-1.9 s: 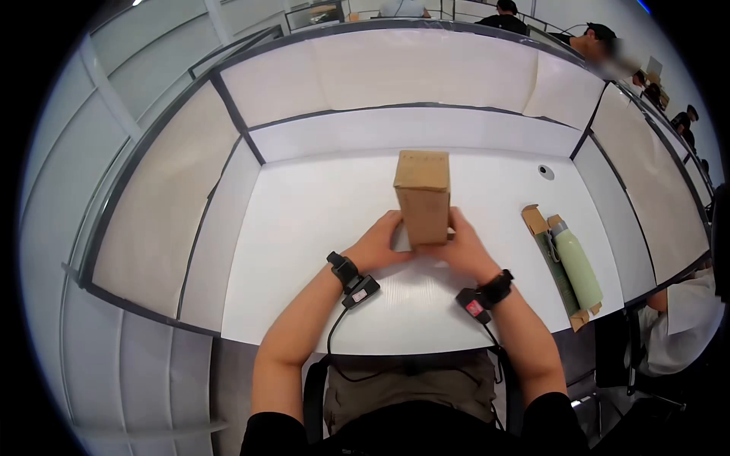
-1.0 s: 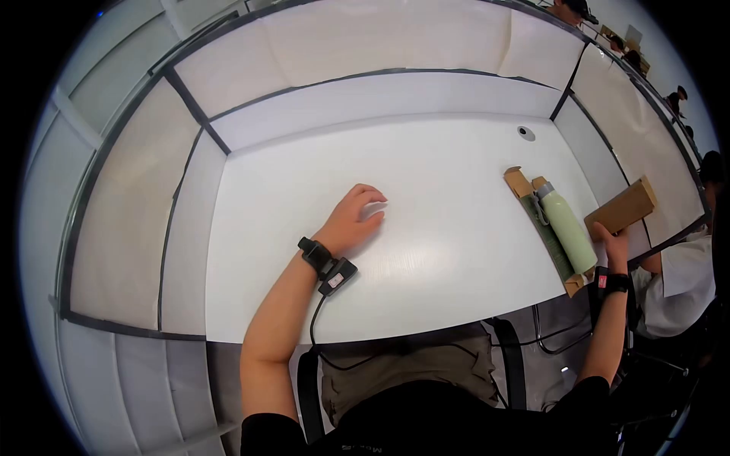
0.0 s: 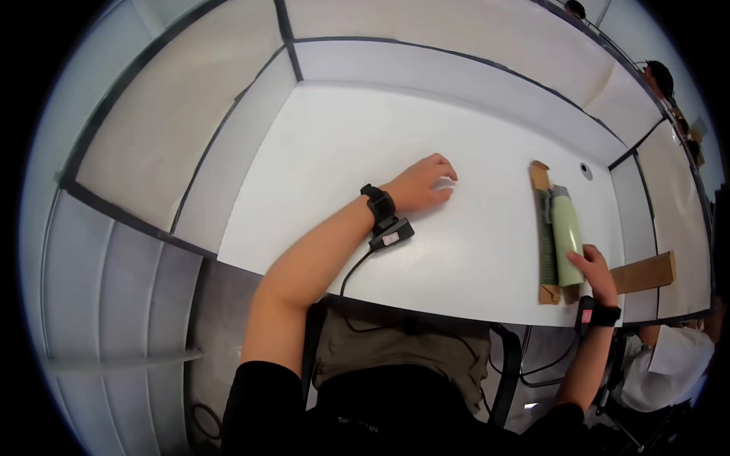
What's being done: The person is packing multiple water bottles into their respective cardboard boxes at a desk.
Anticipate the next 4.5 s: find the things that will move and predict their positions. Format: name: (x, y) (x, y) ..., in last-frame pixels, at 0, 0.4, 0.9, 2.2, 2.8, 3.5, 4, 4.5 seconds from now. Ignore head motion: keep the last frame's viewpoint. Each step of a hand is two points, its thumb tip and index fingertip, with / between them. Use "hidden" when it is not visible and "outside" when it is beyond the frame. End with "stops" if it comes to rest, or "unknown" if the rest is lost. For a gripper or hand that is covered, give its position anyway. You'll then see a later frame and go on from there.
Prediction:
green water bottle with gray lid: (567, 236) (477, 183) (464, 178) (532, 163) (548, 157) stops
brown and green folding carton: (546, 235) (457, 194) (432, 178) (441, 161) (447, 159) (476, 167) (476, 151) (475, 148)
left hand: (448, 194)/(452, 184) (443, 184)/(444, 159) (436, 141)/(454, 145) (421, 137)/(432, 144) (430, 134)/(446, 144) (468, 197)/(454, 141) (465, 209)/(467, 142) (464, 200)/(465, 143)
right hand: (569, 254)/(573, 252) (485, 199)/(491, 203) (479, 204)/(470, 194) (520, 174)/(521, 167) (548, 175)/(579, 168) (485, 210)/(493, 162) (482, 212)/(486, 158) (477, 210)/(485, 159)

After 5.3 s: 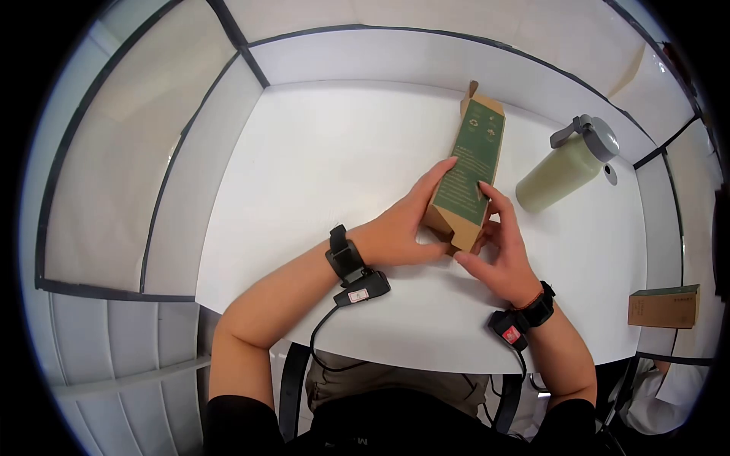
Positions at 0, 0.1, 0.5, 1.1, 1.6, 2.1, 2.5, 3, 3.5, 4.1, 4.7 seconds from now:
brown and green folding carton: (469, 170) (469, 170) (469, 165) (471, 168) (473, 161) (473, 158) (477, 157) (478, 167) (495, 169) (477, 160) (473, 149)
left hand: (443, 247)/(453, 160) (442, 251)/(453, 159) (446, 245)/(456, 163) (438, 234)/(455, 164) (441, 235)/(457, 163) (442, 236)/(459, 167) (448, 230)/(465, 167) (454, 225)/(458, 168) (450, 244)/(439, 151) (445, 218)/(434, 157) (441, 203)/(422, 149)
right hand: (458, 260)/(480, 184) (460, 258)/(481, 184) (466, 246)/(482, 185) (451, 258)/(470, 189) (455, 251)/(474, 191) (467, 239)/(480, 191) (473, 235)/(487, 187) (487, 226)/(498, 182) (461, 240)/(493, 184) (579, 191)/(626, 184) (558, 136)/(590, 137)

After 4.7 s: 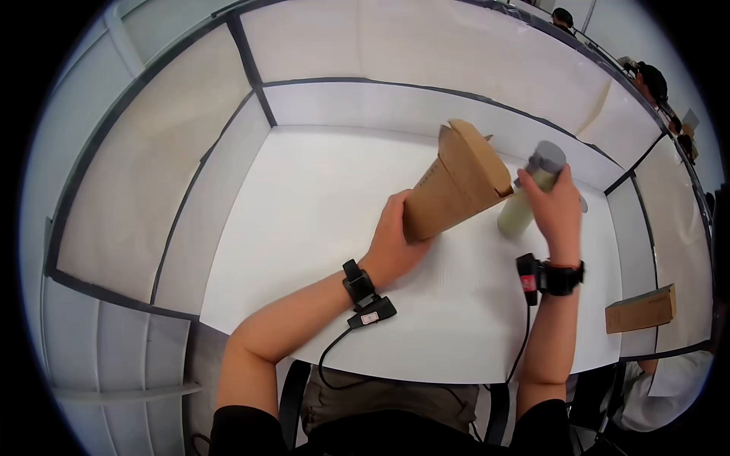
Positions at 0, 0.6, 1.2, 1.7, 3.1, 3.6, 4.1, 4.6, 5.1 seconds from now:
green water bottle with gray lid: (528, 192) (533, 190) (606, 184) (604, 188) (568, 153) (566, 167) (541, 178) (543, 186) (547, 206)
brown and green folding carton: (456, 190) (459, 200) (471, 205) (479, 222) (486, 200) (484, 203) (481, 209) (485, 212) (488, 218)
left hand: (430, 235)/(415, 191) (440, 253)/(429, 202) (437, 257)/(434, 199) (438, 272)/(444, 200) (442, 263)/(441, 218) (443, 267)/(442, 217) (445, 271)/(445, 220) stops
right hand: (524, 175)/(552, 173) (534, 190)/(545, 166) (656, 197)/(654, 171) (666, 180)/(648, 154) (548, 177)/(560, 141) (540, 192)/(533, 161) (521, 204)/(528, 160) (542, 203)/(530, 163) (542, 223)/(535, 179)

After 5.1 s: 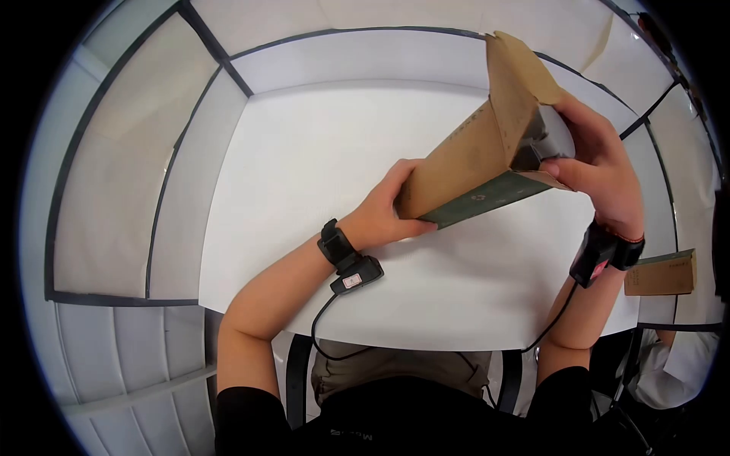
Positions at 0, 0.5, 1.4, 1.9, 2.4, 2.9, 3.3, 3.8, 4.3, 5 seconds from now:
green water bottle with gray lid: (545, 137) (514, 137) (467, 136) (480, 140) (520, 192) (519, 197) (499, 185) hidden hidden hidden
brown and green folding carton: (481, 160) (474, 167) (457, 174) (460, 176) (487, 201) (485, 196) (462, 188) (484, 149) (447, 171) (431, 173)
left hand: (432, 228)/(433, 167) (431, 230)/(433, 166) (444, 189)/(428, 102) (424, 91)/(459, 57) (483, 188)/(501, 132) (473, 189)/(495, 135) (466, 182)/(472, 105) (500, 202)/(469, 74) (411, 166)/(485, 114) (436, 183)/(465, 123)
right hand: (541, 159)/(527, 105) (541, 134)/(525, 106) (475, 125)/(483, 116) (492, 153)/(511, 110) (526, 232)/(511, 159) (523, 232)/(510, 171) (510, 224)/(491, 155) (538, 142)/(525, 90) (527, 138)/(502, 95) (500, 160)/(474, 117)

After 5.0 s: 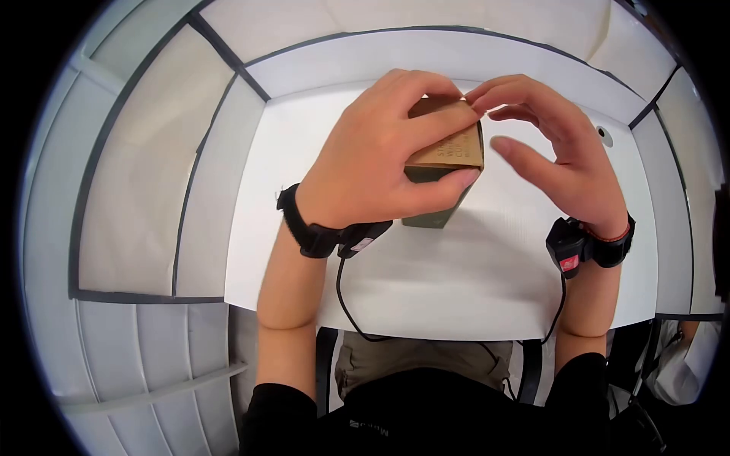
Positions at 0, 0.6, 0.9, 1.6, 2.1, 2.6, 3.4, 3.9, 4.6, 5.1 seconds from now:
brown and green folding carton: (445, 162) (447, 155) (443, 158) (448, 159) (520, 176) (647, 252) (667, 278) stops
left hand: (450, 171)/(473, 113) (473, 181)/(485, 102) (474, 180)/(468, 94) (451, 227)/(422, 157) (426, 215)/(441, 193) (425, 207)/(434, 199) stops
right hand: (509, 146)/(481, 107) (475, 143)/(462, 96) (470, 138)/(457, 108) (441, 225)/(460, 178) (485, 235)/(503, 201) (612, 270)/(621, 258) (636, 288)/(646, 281) (638, 291)/(649, 284) (665, 333)/(669, 331) (667, 310)/(673, 299)

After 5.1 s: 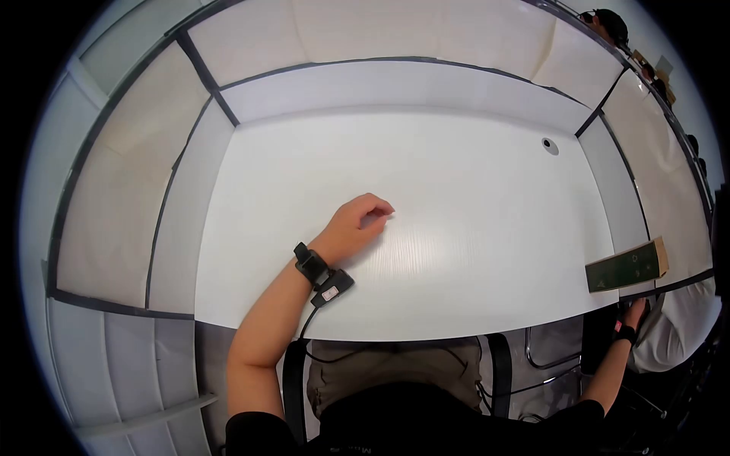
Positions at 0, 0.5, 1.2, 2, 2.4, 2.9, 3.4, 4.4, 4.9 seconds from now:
pale pink water bottle with gray lid: hidden hidden hidden hidden (659, 337) (676, 360) (378, 194) (470, 150) (504, 133)
flattened brown and green carton: hidden hidden hidden hidden (645, 336) (691, 332) (349, 188) (324, 183) (360, 184)
left hand: (381, 221)/(388, 213) (380, 220)/(389, 212) (380, 221)/(388, 213) (381, 221)/(389, 213) (381, 222)/(389, 214) (384, 220)/(390, 212) (367, 217)/(373, 180) (296, 166)/(343, 154) (348, 183)/(370, 172)
right hand: (633, 297)/(638, 286) (639, 293)/(645, 281) (640, 288)/(646, 277) (645, 292)/(645, 283) (650, 373)/(647, 362) (652, 386)/(655, 367) (452, 210)/(432, 193) (447, 182)/(447, 167) (481, 154)/(515, 134)

